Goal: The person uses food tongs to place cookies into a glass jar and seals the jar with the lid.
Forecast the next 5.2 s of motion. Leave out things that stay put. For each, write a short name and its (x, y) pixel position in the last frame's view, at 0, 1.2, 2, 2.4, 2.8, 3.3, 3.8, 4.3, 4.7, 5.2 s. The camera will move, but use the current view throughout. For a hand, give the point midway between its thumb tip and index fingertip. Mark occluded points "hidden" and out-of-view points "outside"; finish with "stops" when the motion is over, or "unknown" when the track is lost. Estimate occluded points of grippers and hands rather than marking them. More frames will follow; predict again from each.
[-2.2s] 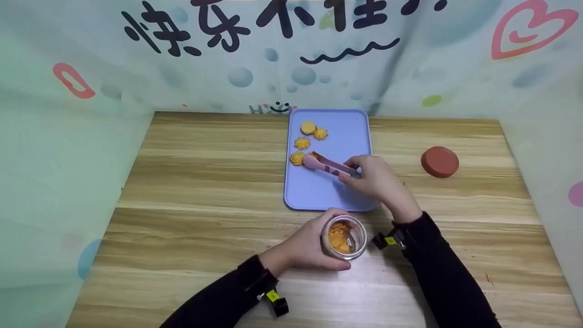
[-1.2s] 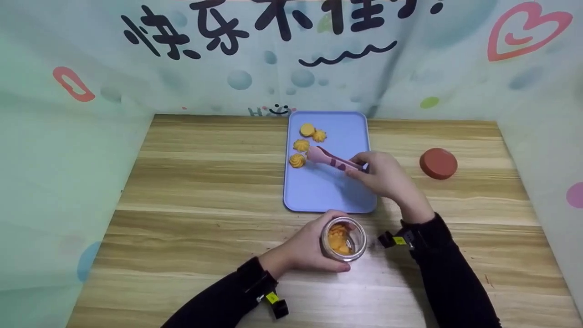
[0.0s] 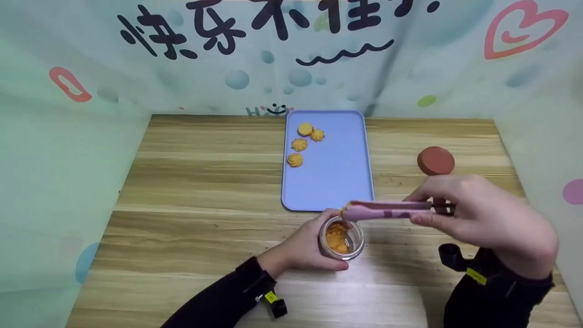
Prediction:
pink food tongs: (396, 210) (376, 232) (377, 223) (374, 195) (356, 161) (336, 143) (333, 141) (333, 142) (335, 142) (341, 140)
golden piped cookie: (346, 210) (343, 228) hidden hidden hidden hidden hidden hidden hidden hidden
right hand: (409, 209) (392, 231) (389, 222) (385, 195) (367, 162) (346, 147) (341, 143) (342, 144) (345, 145) (349, 142)

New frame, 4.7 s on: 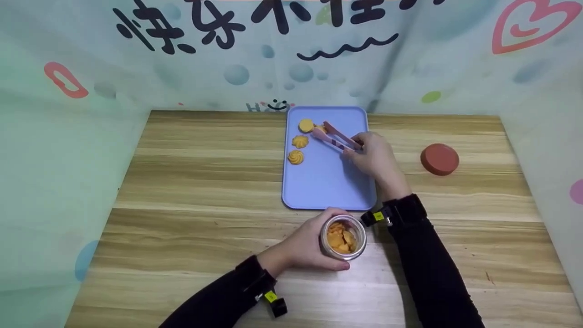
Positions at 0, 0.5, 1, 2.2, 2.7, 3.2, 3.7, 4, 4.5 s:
pink food tongs: (337, 138) (343, 137) (350, 133) (341, 137) (351, 128) (369, 153) (407, 207) (400, 227) (384, 235)
golden piped cookie: (320, 130) (323, 130) (321, 131) (322, 128) (326, 116) (328, 142) (349, 210) (348, 231) (344, 242)
right hand: (347, 142) (351, 139) (355, 136) (352, 139) (359, 130) (377, 154) (422, 203) (414, 225) (397, 229)

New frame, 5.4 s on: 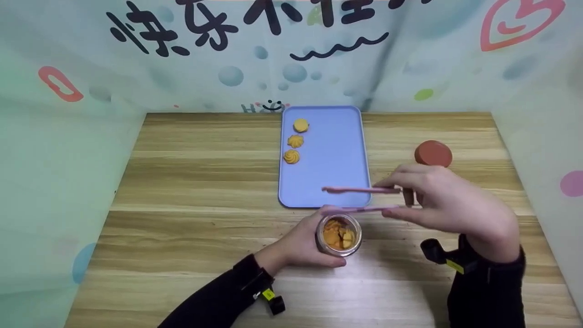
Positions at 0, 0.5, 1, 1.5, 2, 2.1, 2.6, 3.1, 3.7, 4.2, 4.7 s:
pink food tongs: (369, 200) (330, 153) (313, 155) (309, 159) (309, 158) (310, 158) (332, 140) (353, 144) (369, 168) (367, 205) (356, 210)
glass jar: (339, 235) (339, 235) (339, 235) (339, 234) (340, 234) (339, 234) (339, 234) (331, 226) (319, 218) stops
golden swirl cookie: (291, 157) (291, 157) (291, 157) (291, 157) (292, 156) (292, 154) (311, 133) (328, 137) (330, 166) (324, 210) (320, 215)
left hand: (343, 232) (342, 231) (342, 231) (342, 230) (342, 232) (343, 231) (342, 232) (337, 222) (324, 212) stops
right hand: (379, 197) (340, 152) (323, 152) (317, 157) (318, 157) (320, 156) (341, 140) (362, 144) (385, 169) (375, 201) (363, 207)

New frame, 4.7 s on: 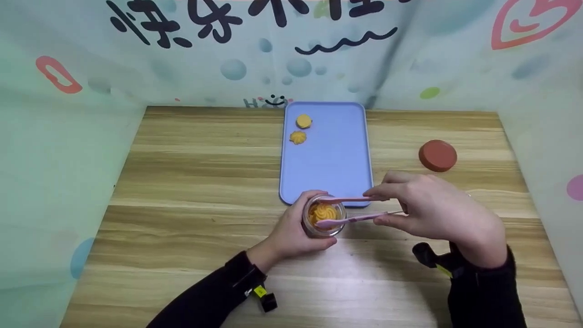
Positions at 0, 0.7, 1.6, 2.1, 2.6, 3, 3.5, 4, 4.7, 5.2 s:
pink food tongs: (361, 210) (355, 185) (324, 128) (320, 130) (320, 131) (323, 131) (327, 128) (357, 159) (370, 199) (359, 205)
flat round cookie: (303, 121) (303, 121) (303, 121) (303, 121) (305, 122) (307, 124) (305, 118) (326, 152) (331, 196) (326, 204)
right hand: (368, 206) (368, 182) (333, 131) (330, 133) (330, 134) (333, 132) (337, 131) (371, 161) (385, 200) (374, 205)

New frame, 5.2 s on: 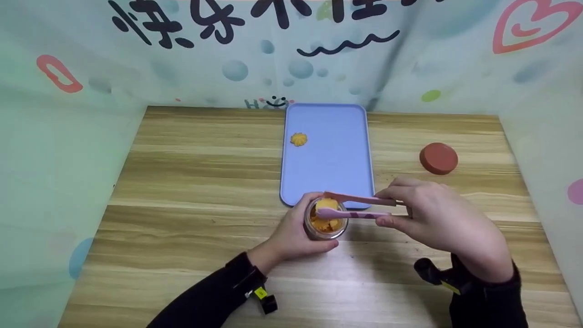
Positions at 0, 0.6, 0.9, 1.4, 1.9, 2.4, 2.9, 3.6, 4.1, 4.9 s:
pink food tongs: (360, 208) (370, 213) (363, 210) (348, 168) (341, 144) (320, 138) (314, 144) (315, 143) (319, 143) (330, 134)
right hand: (375, 208) (385, 213) (377, 209) (363, 171) (349, 146) (330, 140) (324, 144) (327, 143) (330, 144) (341, 137)

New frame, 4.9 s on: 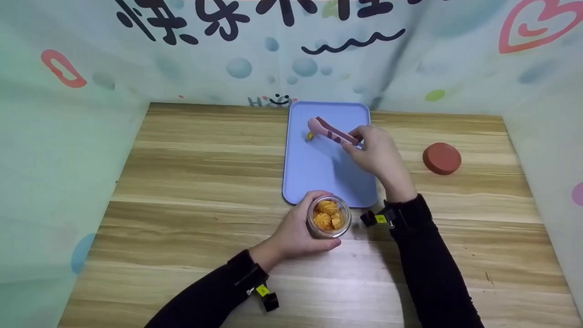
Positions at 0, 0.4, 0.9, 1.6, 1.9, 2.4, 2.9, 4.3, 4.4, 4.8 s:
pink food tongs: (333, 133) (336, 136) (335, 142) (337, 142) (336, 144) (338, 140) (347, 132) (342, 142) (343, 141) (348, 136)
right hand: (344, 136) (347, 138) (345, 143) (348, 145) (347, 148) (350, 144) (357, 137) (355, 146) (357, 144) (360, 141)

